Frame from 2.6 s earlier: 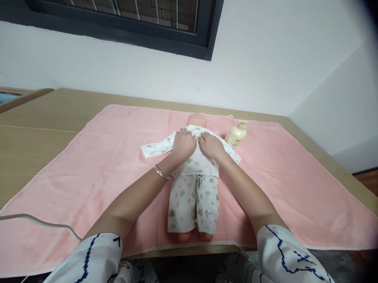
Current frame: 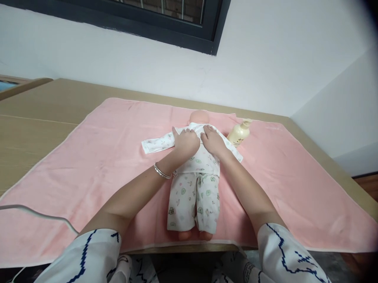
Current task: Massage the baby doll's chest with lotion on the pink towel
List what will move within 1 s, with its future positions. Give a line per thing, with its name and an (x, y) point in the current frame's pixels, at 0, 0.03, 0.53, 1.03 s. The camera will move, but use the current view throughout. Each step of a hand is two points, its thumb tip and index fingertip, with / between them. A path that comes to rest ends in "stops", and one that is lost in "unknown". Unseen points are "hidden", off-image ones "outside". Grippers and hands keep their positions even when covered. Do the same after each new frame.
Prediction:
left hand: (195, 136)/(193, 136) (194, 136)/(193, 137) (194, 136)/(193, 135) (188, 128)/(192, 126)

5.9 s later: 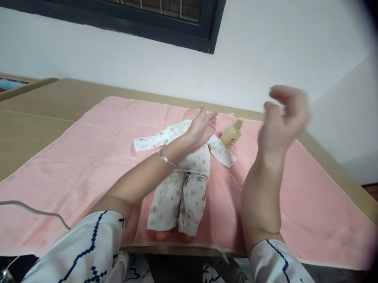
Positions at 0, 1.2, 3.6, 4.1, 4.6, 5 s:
left hand: (206, 107)/(220, 113) (175, 112)/(194, 114) outside/(194, 180) unknown
right hand: (254, 109)/(248, 97) (220, 130)/(238, 117) unknown

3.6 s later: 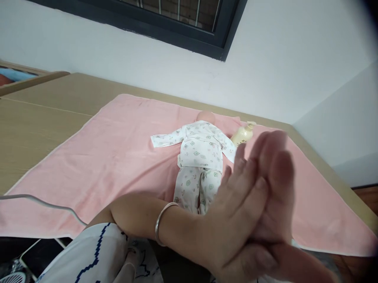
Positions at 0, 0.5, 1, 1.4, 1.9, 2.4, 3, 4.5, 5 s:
left hand: (268, 239)/(255, 160) (221, 212)/(212, 153) (269, 209)/(278, 169) (200, 121)/(201, 117) (196, 130)/(200, 127) (195, 131)/(198, 126) (196, 131)/(200, 127) (205, 138)/(205, 130) (204, 138)/(204, 131)

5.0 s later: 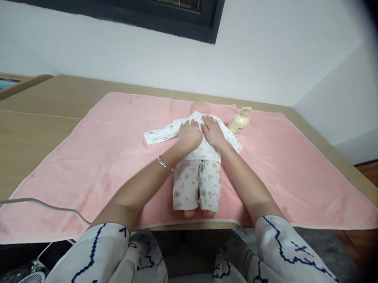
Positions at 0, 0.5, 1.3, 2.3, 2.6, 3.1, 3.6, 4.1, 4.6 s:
left hand: (198, 129)/(197, 122) (197, 128)/(195, 127) (195, 124)/(192, 116) (198, 126)/(197, 117) (197, 125)/(193, 119) (196, 124)/(192, 121) (195, 124)/(192, 117) stops
right hand: (202, 124)/(202, 116) (202, 124)/(202, 117) (200, 128)/(199, 123) (202, 125)/(203, 117) (201, 129)/(197, 126) (200, 128)/(198, 121) (199, 130)/(197, 121) (199, 130)/(198, 122) (201, 126)/(201, 118)

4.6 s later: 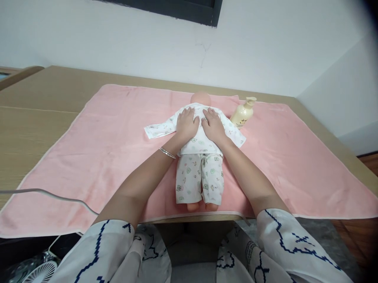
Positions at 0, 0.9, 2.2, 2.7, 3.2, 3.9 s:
left hand: (197, 117)/(195, 109) (200, 121)/(200, 119) (198, 118)/(196, 112) stops
right hand: (203, 120)/(203, 110) (204, 118)/(202, 111) (203, 121)/(201, 123) (203, 119)/(201, 113) (201, 120)/(199, 109) (201, 121)/(197, 113)

